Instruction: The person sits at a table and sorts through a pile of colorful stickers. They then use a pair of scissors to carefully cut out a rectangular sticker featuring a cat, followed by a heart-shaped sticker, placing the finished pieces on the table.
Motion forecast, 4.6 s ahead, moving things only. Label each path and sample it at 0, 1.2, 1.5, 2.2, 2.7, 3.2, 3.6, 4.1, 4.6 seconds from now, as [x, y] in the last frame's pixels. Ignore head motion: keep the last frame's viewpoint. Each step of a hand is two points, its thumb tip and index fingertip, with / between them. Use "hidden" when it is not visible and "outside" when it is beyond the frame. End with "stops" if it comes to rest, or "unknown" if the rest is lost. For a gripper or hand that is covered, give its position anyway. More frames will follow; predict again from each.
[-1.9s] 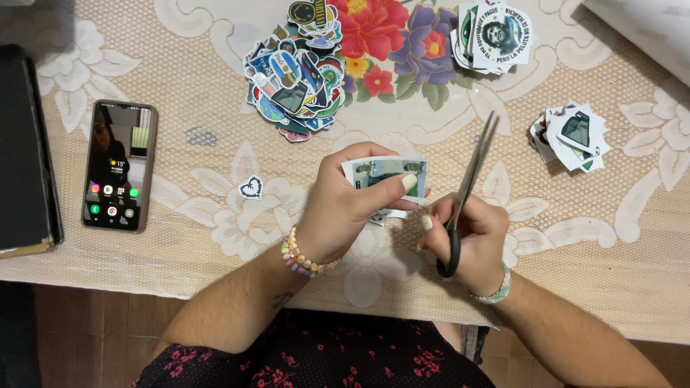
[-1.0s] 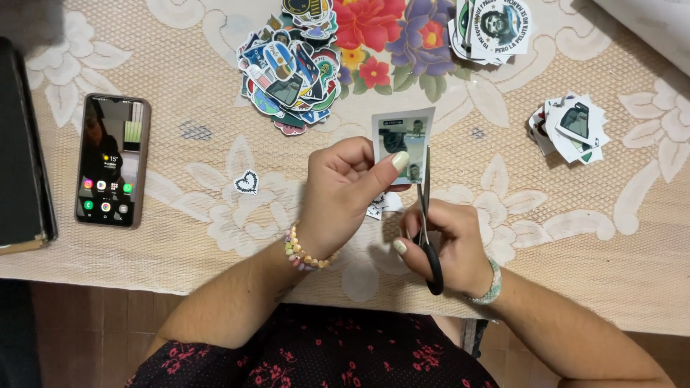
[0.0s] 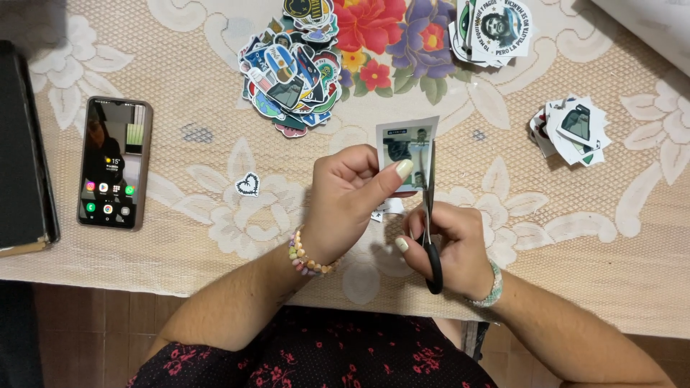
rectangular cat sticker: [406, 154] [406, 152] [405, 151] [404, 149] [389, 166] [393, 172] stops
left hand: [411, 163]/[401, 183] [413, 161]/[399, 184] [411, 162]/[402, 181] [408, 166]/[400, 179] [385, 146]/[386, 151] [393, 152]/[393, 158] [390, 151]/[391, 160] stops
right hand: [395, 237]/[416, 240] [395, 232]/[417, 239] [397, 229]/[419, 238] [403, 226]/[418, 239] [396, 231]/[413, 241] stops

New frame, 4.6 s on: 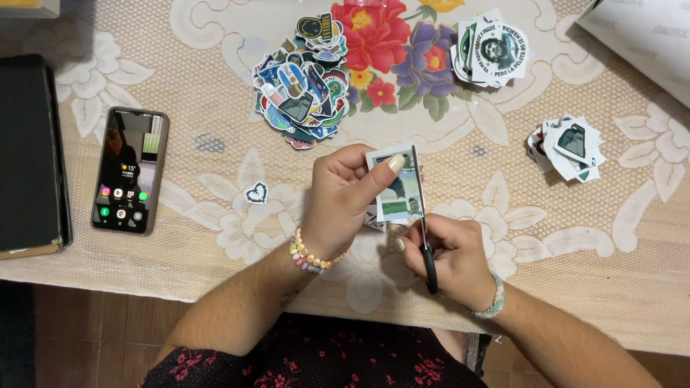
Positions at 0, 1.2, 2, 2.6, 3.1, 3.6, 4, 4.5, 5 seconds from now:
black-handled scissors: [424, 226] [424, 233] [461, 254] [422, 236] [427, 229] [428, 226] stops
rectangular cat sticker: [396, 183] [372, 153] [366, 153] [361, 144] [382, 171] stops
left hand: [390, 165]/[390, 171] [389, 158]/[385, 167] [384, 158]/[382, 152] [383, 146]/[380, 146] [402, 181]/[397, 181] stops
right hand: [399, 239]/[414, 250] [396, 247]/[413, 250] [420, 279]/[440, 277] [397, 259]/[415, 261] [398, 247]/[416, 251] [399, 244]/[418, 251] [400, 243]/[419, 249] [403, 237]/[417, 250] [401, 234]/[416, 247]

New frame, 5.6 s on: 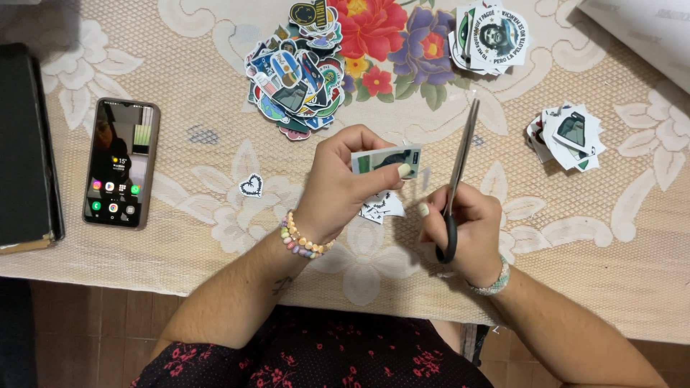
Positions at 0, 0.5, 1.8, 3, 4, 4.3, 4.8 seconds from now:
black-handled scissors: [452, 194] [476, 184] [426, 216] [427, 217] [427, 215] stops
rectangular cat sticker: [386, 164] [400, 147] [400, 152] stops
left hand: [405, 174]/[396, 158] [403, 158]/[403, 144] [402, 164]/[398, 167] [400, 169]/[395, 171] [400, 166]/[395, 169] [399, 165]/[394, 170] [406, 164]/[400, 169]
right hand: [416, 205]/[427, 216] [433, 187]/[455, 192] [394, 230]/[415, 229] [398, 228]/[419, 230] [397, 224]/[416, 230] stops

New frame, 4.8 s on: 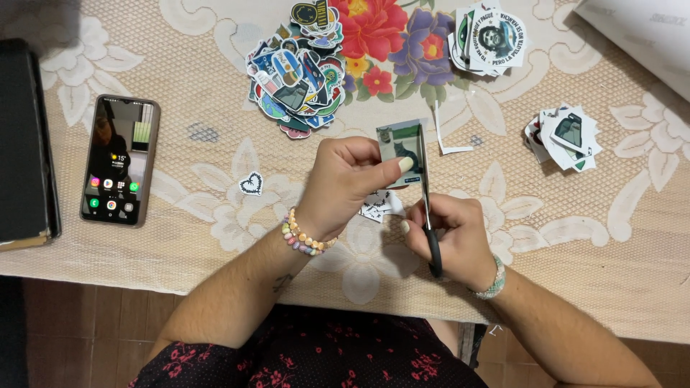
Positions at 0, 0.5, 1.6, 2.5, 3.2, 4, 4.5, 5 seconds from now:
black-handled scissors: [427, 210] [425, 210] [419, 213] [419, 210] [420, 207] [487, 181] [501, 181] [503, 173]
rectangular cat sticker: [401, 153] [399, 154] [395, 165] [394, 165] [394, 165] [410, 162] [363, 110] [217, 30]
left hand: [406, 163]/[400, 168] [410, 160]/[407, 139] [391, 144]/[393, 141] [390, 143]/[392, 141] [392, 143]/[394, 141] [404, 156]/[402, 145] [349, 108]/[348, 95] [207, 13]/outside
right hand: [400, 220]/[414, 229] [400, 220]/[414, 229] [396, 224]/[410, 233] [399, 223]/[411, 232] [395, 220]/[411, 229] [428, 180]/[459, 171] [441, 166]/[462, 158] [442, 163]/[456, 157]

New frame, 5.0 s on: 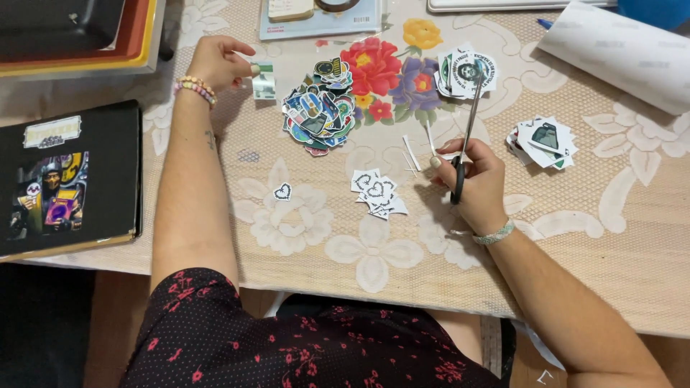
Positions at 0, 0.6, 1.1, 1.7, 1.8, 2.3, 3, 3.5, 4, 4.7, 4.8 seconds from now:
black-handled scissors: [465, 149] [487, 136] [493, 182] [452, 204] stops
L-shaped white paper strip: [432, 147] [432, 147] [432, 147] [432, 147] [427, 157] [419, 144] hidden hidden [404, 172] [405, 166] [406, 165]
straight white paper strip: [411, 153] [411, 153] [411, 153] [411, 153] [411, 153] [411, 153] [400, 157] stops
left hand: [257, 69]/[254, 58] [405, 166]/[430, 140] [403, 140]/[421, 128] [339, 141]/[347, 131] [339, 140]/[347, 132] stops
right hand: [432, 160]/[443, 155] [452, 147]/[470, 134] [483, 216]/[506, 173] [437, 179]/[444, 156] [443, 167]/[446, 156] [411, 167]/[433, 155] [414, 177]/[422, 174] [423, 159]/[425, 156] [415, 164]/[416, 150] [413, 173]/[419, 171] [412, 173]/[419, 172]

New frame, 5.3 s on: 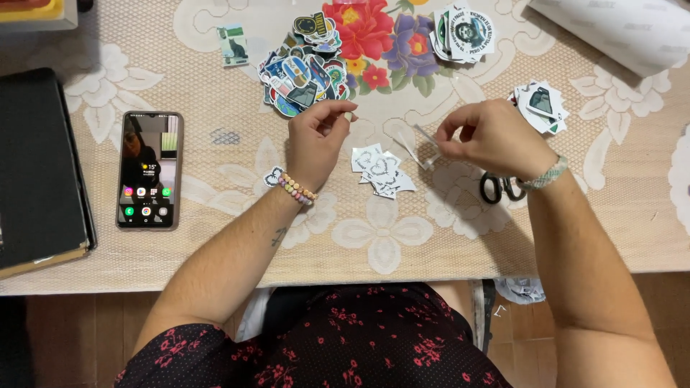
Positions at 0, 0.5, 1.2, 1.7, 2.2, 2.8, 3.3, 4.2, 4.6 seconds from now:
black-handled scissors: [499, 181] [499, 181] [499, 181] [499, 181] [499, 181] [504, 156] [498, 160] stops
L-shaped white paper strip: [426, 137] [421, 161] [539, 260] [584, 299] hidden hidden hidden hidden hidden
straight white paper strip: [408, 150] [407, 152] [557, 259] [619, 304] hidden hidden hidden hidden hidden
left hand: [344, 117]/[356, 107] [344, 118]/[356, 109] [346, 120]/[358, 110] [345, 116]/[357, 106] [358, 128]/[369, 119] [372, 170]/[361, 154] [371, 171]/[364, 151] [324, 127]/[318, 77] [312, 113]/[305, 106]

